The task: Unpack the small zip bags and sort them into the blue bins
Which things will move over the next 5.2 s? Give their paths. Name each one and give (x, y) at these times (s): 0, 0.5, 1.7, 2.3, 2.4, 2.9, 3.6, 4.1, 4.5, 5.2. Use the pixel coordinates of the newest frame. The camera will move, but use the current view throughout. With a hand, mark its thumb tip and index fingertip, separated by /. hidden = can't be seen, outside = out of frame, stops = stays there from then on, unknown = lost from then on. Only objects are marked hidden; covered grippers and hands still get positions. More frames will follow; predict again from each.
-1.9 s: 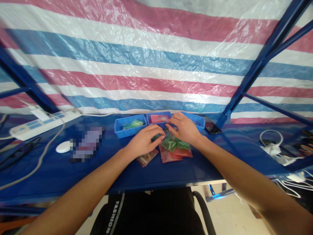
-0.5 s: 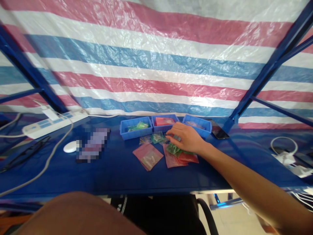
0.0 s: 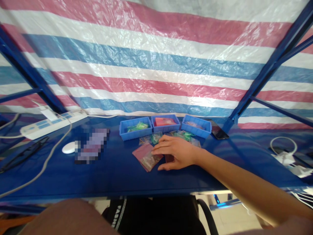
pink zip bag of small parts: (146, 157) (146, 157) (173, 134) (169, 129) (168, 126) (167, 125) (170, 124) (172, 122) (168, 124) (171, 121)
right hand: (162, 171)/(153, 157) (159, 162)/(155, 159) (179, 126)/(175, 124) (172, 128)/(173, 120) (174, 125)/(175, 119) (173, 128)/(172, 125) (178, 121)/(174, 121) (176, 121)/(181, 123) (176, 123)/(173, 124) (179, 118)/(181, 113)

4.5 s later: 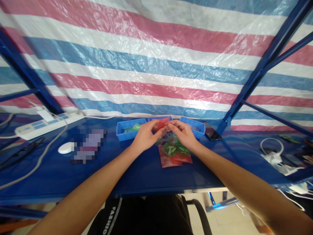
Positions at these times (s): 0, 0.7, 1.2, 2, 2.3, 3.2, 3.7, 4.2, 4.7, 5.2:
pink zip bag of small parts: (162, 126) (165, 123) (164, 118) (161, 120) (163, 122) (163, 122) (163, 122) (163, 122) hidden hidden
pink zip bag of small parts: (167, 161) (167, 161) (167, 161) (167, 161) (167, 161) (167, 161) (167, 163) (166, 149) (166, 132) (162, 127)
left hand: (165, 130)/(166, 124) (159, 123)/(155, 111) (158, 122)/(156, 115) (160, 131)/(159, 126) (159, 133)/(161, 125) (159, 134)/(160, 125) (160, 130)/(160, 125) (163, 127)/(167, 129) (165, 129)/(165, 125) (162, 126)/(159, 114)
right hand: (170, 125)/(168, 126) (173, 120)/(175, 116) (170, 123)/(169, 118) (167, 125)/(169, 115) (166, 126)/(166, 118) (166, 133)/(164, 130) (163, 174)/(166, 160) (163, 145)/(167, 149) (175, 121)/(174, 126) (171, 123)/(171, 120)

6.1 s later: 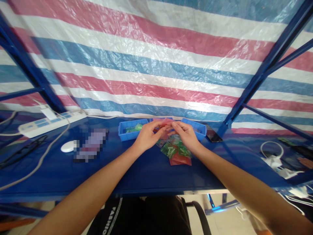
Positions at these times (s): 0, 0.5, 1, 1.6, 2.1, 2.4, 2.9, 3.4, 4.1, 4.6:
pink zip bag of small parts: (165, 127) (165, 128) (165, 127) (172, 124) (162, 123) (161, 122) (172, 115) (164, 116) (166, 122) (166, 122)
left hand: (167, 129)/(168, 125) (161, 123)/(161, 117) (167, 129)/(168, 125) (162, 124)/(164, 120) (164, 125)/(164, 124) (163, 123)/(162, 122) (165, 125)/(159, 115) (159, 122)/(158, 119) (158, 127)/(164, 124) (158, 129)/(164, 126)
right hand: (173, 124)/(169, 127) (171, 127)/(172, 127) (171, 126)/(169, 127) (175, 123)/(177, 124) (175, 122)/(173, 123) (171, 127)/(171, 122) (178, 120)/(179, 119) (174, 123)/(174, 121) (173, 124)/(174, 121) (167, 134)/(165, 130)

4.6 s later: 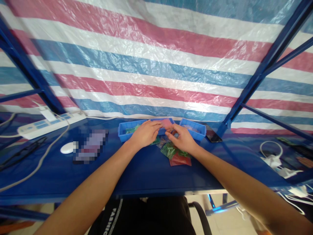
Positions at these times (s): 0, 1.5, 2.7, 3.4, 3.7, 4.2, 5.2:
small clear bag of green parts: (156, 141) (167, 128) (166, 127) (167, 130) (167, 131) (167, 126) (169, 124)
left hand: (158, 130)/(164, 127) (165, 130)/(167, 123) (163, 132)/(166, 124) (165, 136)/(169, 128) (163, 132)/(167, 128) (164, 132)/(167, 123) (167, 132)/(168, 122)
right hand: (167, 135)/(165, 131) (167, 133)/(168, 125) (166, 132)/(168, 127) (167, 130)/(167, 125) (167, 129)/(165, 128) (167, 128)/(168, 126) (170, 126)/(170, 131)

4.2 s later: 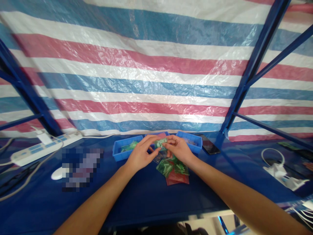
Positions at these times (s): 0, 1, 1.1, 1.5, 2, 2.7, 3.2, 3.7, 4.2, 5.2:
small clear bag of green parts: (161, 143) (162, 141) (162, 143) (164, 145) (160, 142) (138, 141) hidden hidden hidden hidden
pink zip bag of pale parts: hidden hidden hidden hidden hidden (177, 180) (177, 180) (177, 180) (168, 177) (162, 156)
red zip bag: (178, 178) (178, 178) (178, 178) (178, 178) (178, 178) (178, 178) (178, 178) (178, 178) (165, 177) (153, 173)
green zip bag: (165, 168) (165, 168) (165, 168) (165, 168) (165, 168) (165, 168) (165, 168) (165, 168) (158, 165) (153, 162)
left hand: (160, 149)/(163, 139) (162, 148)/(163, 138) (163, 150)/(164, 139) (160, 148)/(164, 143) (161, 146)/(160, 134) (137, 139)/(138, 138) (144, 140)/(145, 138) (144, 140)/(144, 140) (144, 140)/(143, 139) (160, 150)/(163, 140)
right hand: (163, 144)/(164, 141) (165, 142)/(166, 147) (166, 141)/(168, 146) (169, 137)/(171, 148) (164, 145)/(164, 145) (163, 152)/(160, 148) (168, 145)/(166, 143) (187, 186)/(176, 159) (171, 175)/(168, 171) (166, 145)/(165, 145)

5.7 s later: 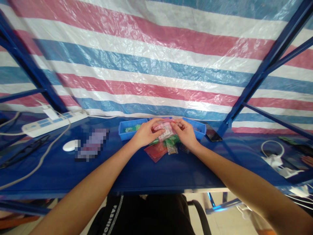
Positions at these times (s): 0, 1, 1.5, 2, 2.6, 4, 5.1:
pink zip bag of pale parts: (164, 130) (165, 126) (169, 123) (168, 125) (171, 123) (162, 125) (167, 119)
left hand: (164, 131)/(164, 120) (163, 126)/(163, 126) (170, 135)/(171, 126) (164, 126)/(164, 126) (166, 128)/(167, 122) (160, 124)/(157, 113) (162, 127)/(161, 119)
right hand: (172, 124)/(171, 124) (172, 125)/(172, 125) (173, 124)/(174, 124) (173, 123)/(175, 116) (172, 124)/(175, 124) (167, 132)/(168, 130) (182, 115)/(182, 114)

